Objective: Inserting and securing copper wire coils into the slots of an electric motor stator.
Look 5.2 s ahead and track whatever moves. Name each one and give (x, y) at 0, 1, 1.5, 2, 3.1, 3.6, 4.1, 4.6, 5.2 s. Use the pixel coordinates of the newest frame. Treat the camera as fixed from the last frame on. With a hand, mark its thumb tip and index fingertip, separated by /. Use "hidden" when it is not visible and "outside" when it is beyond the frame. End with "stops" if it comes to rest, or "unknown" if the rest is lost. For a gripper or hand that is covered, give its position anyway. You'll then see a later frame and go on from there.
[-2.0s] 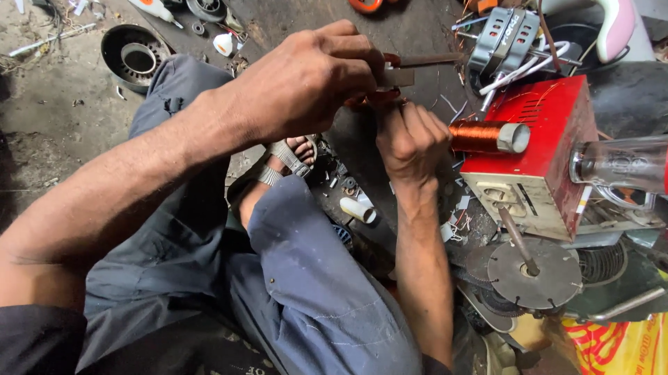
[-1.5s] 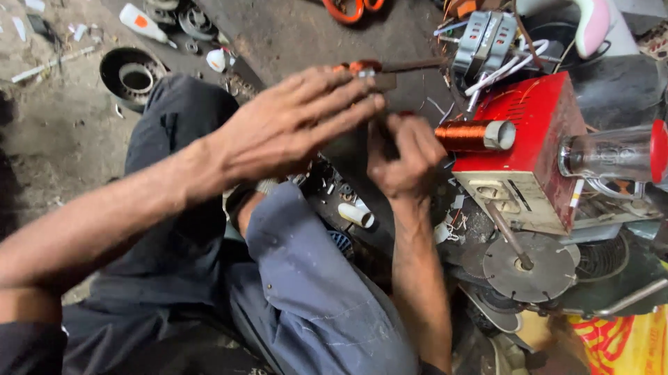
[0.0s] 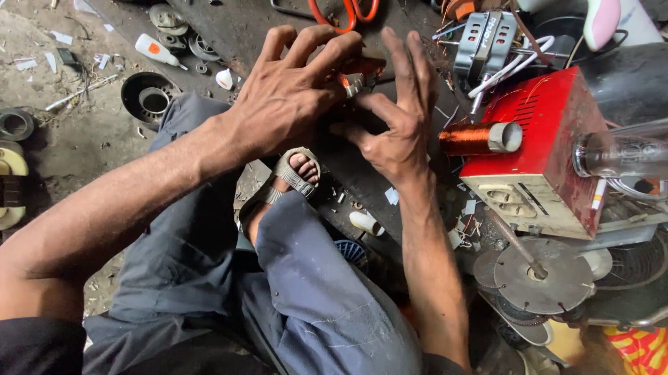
motor stator with copper windings: (355, 78) (353, 74) (352, 80) (353, 78) (352, 83) (350, 79) (357, 99) (374, 116) (372, 117)
left hand: (332, 113)/(335, 91) (327, 105)/(333, 86) (325, 103)/(338, 82) (332, 111)/(342, 96) (327, 123)/(344, 100) (338, 115)/(348, 94) (312, 118)/(378, 113) (368, 143)/(389, 70) (330, 152)/(384, 117)
right hand: (328, 117)/(348, 110) (343, 106)/(352, 106) (345, 113)/(353, 124) (334, 110)/(351, 108) (357, 113)/(361, 116) (357, 108)/(356, 120) (390, 164)/(398, 152) (382, 158)/(395, 146) (350, 153)/(364, 143)

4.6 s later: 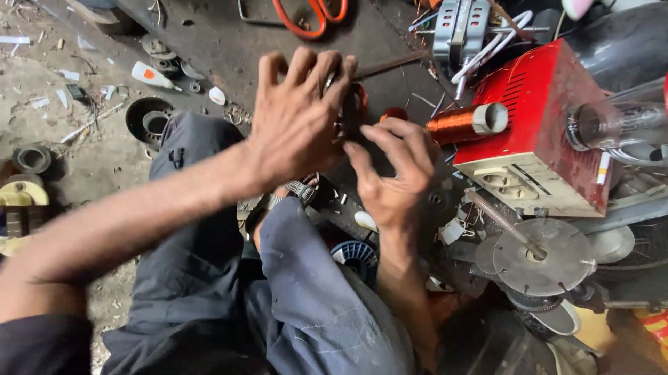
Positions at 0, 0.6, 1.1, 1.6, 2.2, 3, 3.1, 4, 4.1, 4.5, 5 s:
motor stator with copper windings: (342, 104) (340, 105) (338, 111) (339, 108) (342, 102) (345, 96) (345, 103) (332, 111) (340, 119) stops
left hand: (343, 133)/(348, 53) (306, 147)/(348, 102) (309, 139)/(331, 120) (313, 134)/(327, 116) (311, 126)/(333, 112) (314, 126)/(328, 113) (311, 119)/(332, 110) (304, 141)/(325, 123) (305, 143)/(332, 125) (316, 151)/(335, 52) (317, 136)/(341, 53)
right hand: (356, 145)/(365, 131) (325, 145)/(340, 133) (314, 138)/(333, 134) (320, 138)/(339, 141) (322, 137)/(341, 137) (327, 133)/(343, 126) (325, 134)/(346, 126) (323, 151)/(372, 92) (314, 148)/(376, 69) (329, 145)/(353, 71) (325, 144)/(344, 82)

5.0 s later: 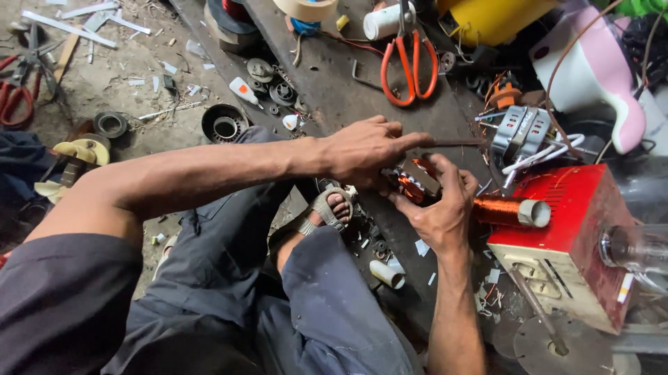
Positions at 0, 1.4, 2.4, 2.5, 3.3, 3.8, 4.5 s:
motor stator with copper windings: (414, 180) (424, 170) (429, 159) (429, 179) (430, 154) (429, 148) (435, 147)
left hand: (384, 190)/(433, 137) (397, 190)/(420, 149) (404, 191)/(472, 161) (411, 184)/(469, 139) (405, 202)/(461, 112) (402, 179)/(412, 141) (415, 172)/(424, 108)
right hand: (390, 198)/(428, 157) (445, 197)/(461, 168) (464, 162)/(472, 160) (466, 164)/(477, 158) (407, 186)/(444, 173) (404, 175)/(440, 175) (465, 192)/(483, 183)

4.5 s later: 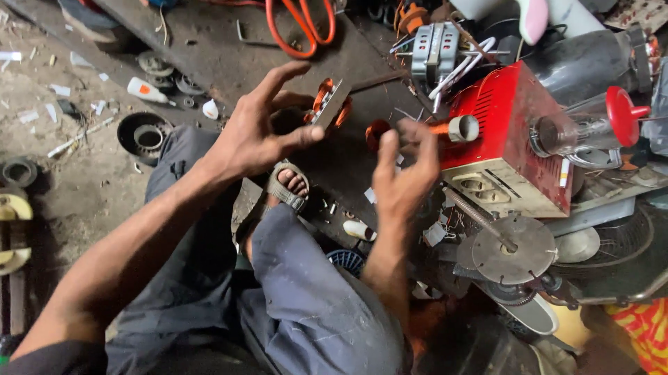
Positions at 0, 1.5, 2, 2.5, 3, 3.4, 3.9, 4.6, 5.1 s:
motor stator with copper windings: (331, 106) (300, 95) stops
small copper wire coil: (377, 134) (341, 156) (327, 155) (323, 152) (319, 170) (330, 160) (341, 152) (324, 155) (327, 157)
left hand: (323, 138)/(308, 66) (338, 179)/(345, 138) (320, 163)/(320, 155) (308, 159)/(318, 135) (313, 179)/(333, 143) (319, 173)/(335, 145) (321, 144)/(330, 142) (324, 162)/(322, 142) (323, 161)/(318, 175)
right hand: (384, 137)/(398, 122) (339, 171)/(361, 139) (339, 168)/(360, 136) (338, 164)/(356, 143) (333, 165)/(344, 145) (335, 165)/(349, 145) (370, 169)/(363, 136) (320, 166)/(326, 160) (330, 160)/(338, 164)

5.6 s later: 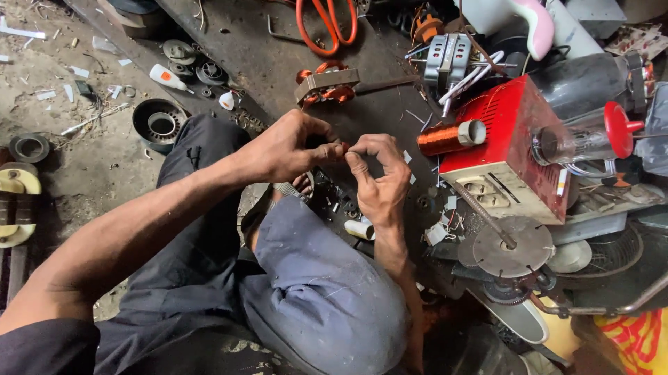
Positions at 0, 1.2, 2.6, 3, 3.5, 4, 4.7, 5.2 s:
right hand: (347, 149)/(350, 151) (346, 142)/(348, 144) (335, 157)/(340, 142) (342, 158)/(348, 150) (342, 150)/(339, 148) (345, 160)/(342, 145) (336, 161)/(342, 154) (342, 149)/(342, 148)

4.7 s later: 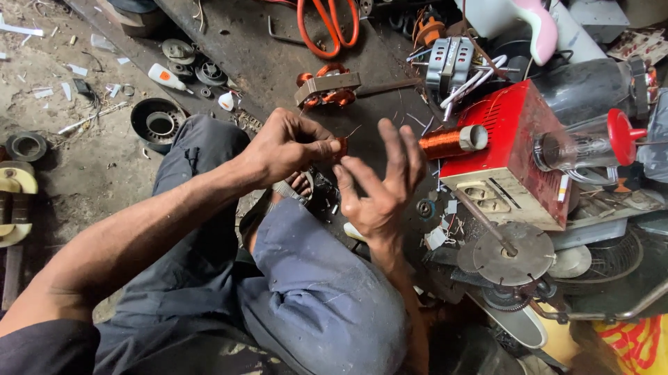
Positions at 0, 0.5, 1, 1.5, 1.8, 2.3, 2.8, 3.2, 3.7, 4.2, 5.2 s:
small copper wire coil: (338, 148) (337, 148) (339, 147) (338, 146) (336, 146) (339, 145) (338, 152) (340, 151) (338, 154) (349, 141) (389, 145)
left hand: (338, 152)/(332, 160) (338, 160)/(332, 167) (336, 155)/(329, 165) (336, 159)/(328, 169) (337, 162)/(326, 175) (336, 156)/(329, 165) (336, 154)/(331, 160) (334, 167)/(334, 172) (331, 170)/(334, 172) (340, 159)/(344, 157) (383, 161)/(376, 163)
right hand: (338, 163)/(344, 156) (344, 151)/(344, 150) (348, 155)/(349, 146) (335, 161)/(341, 147) (336, 155)/(341, 143) (336, 156)/(337, 152) (342, 161)/(344, 152) (343, 154)/(350, 155) (415, 163)/(411, 162) (439, 201)/(438, 190) (436, 197)/(428, 192)

